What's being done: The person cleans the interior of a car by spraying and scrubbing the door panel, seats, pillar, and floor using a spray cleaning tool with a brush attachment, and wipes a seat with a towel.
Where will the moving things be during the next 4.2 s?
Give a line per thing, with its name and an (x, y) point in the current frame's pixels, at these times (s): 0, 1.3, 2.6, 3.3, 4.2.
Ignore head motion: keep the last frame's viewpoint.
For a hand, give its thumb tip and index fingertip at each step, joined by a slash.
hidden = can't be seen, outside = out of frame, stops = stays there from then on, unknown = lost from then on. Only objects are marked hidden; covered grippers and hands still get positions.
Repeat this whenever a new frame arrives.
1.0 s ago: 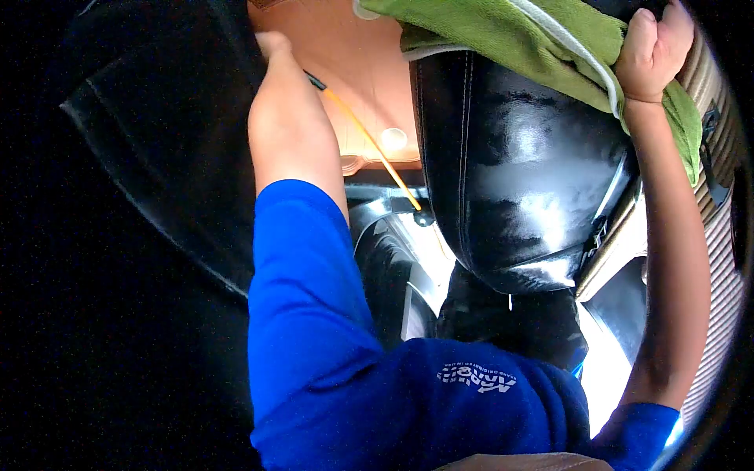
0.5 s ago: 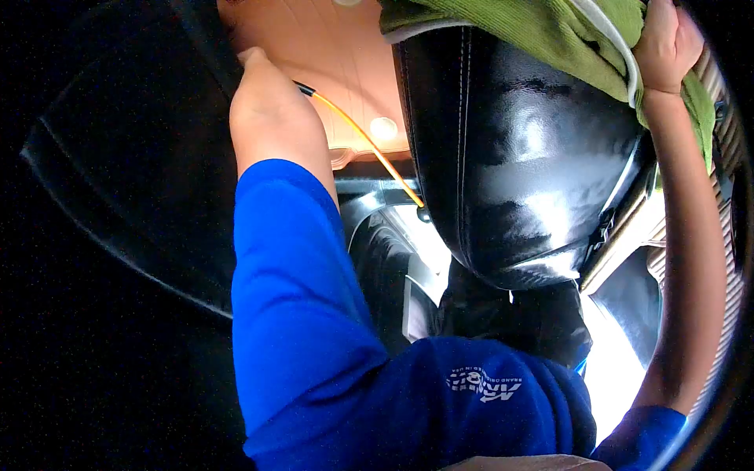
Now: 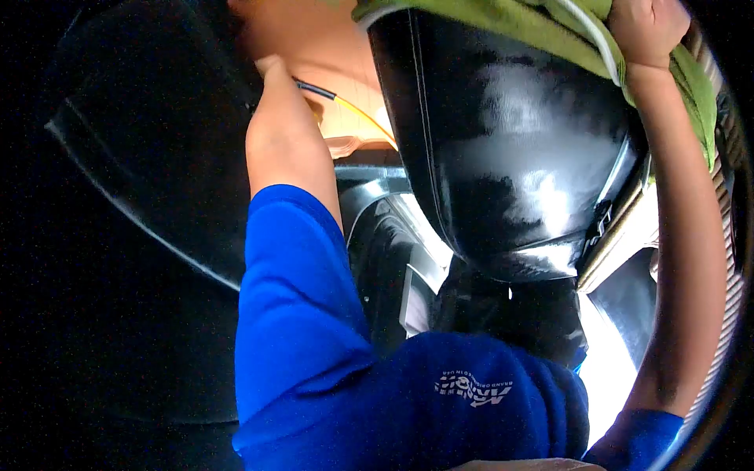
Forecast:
spray cleaning gun with green brush and yellow bottle: hidden (318, 76) (335, 105) (324, 62) (341, 112)
left hand: (271, 34)/(258, 38) (349, 46)/(304, 49) (339, 73)/(312, 68) (323, 36)/(314, 33) (342, 100)/(333, 91)

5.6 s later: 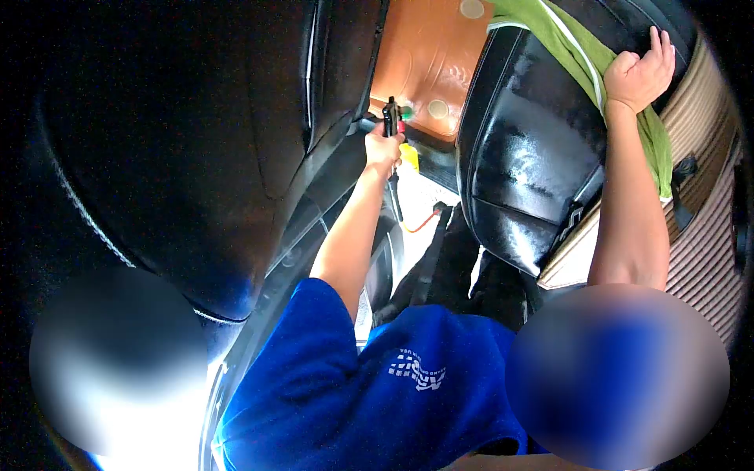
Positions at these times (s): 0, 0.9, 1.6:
spray cleaning gun with green brush and yellow bottle: (397, 132) (409, 174) (439, 248)
left hand: (403, 135)/(400, 130) (415, 183)/(411, 169) (442, 248)/(438, 231)
right hand: (635, 49)/(650, 26) (635, 50)/(650, 27) (527, 307)/(528, 298)

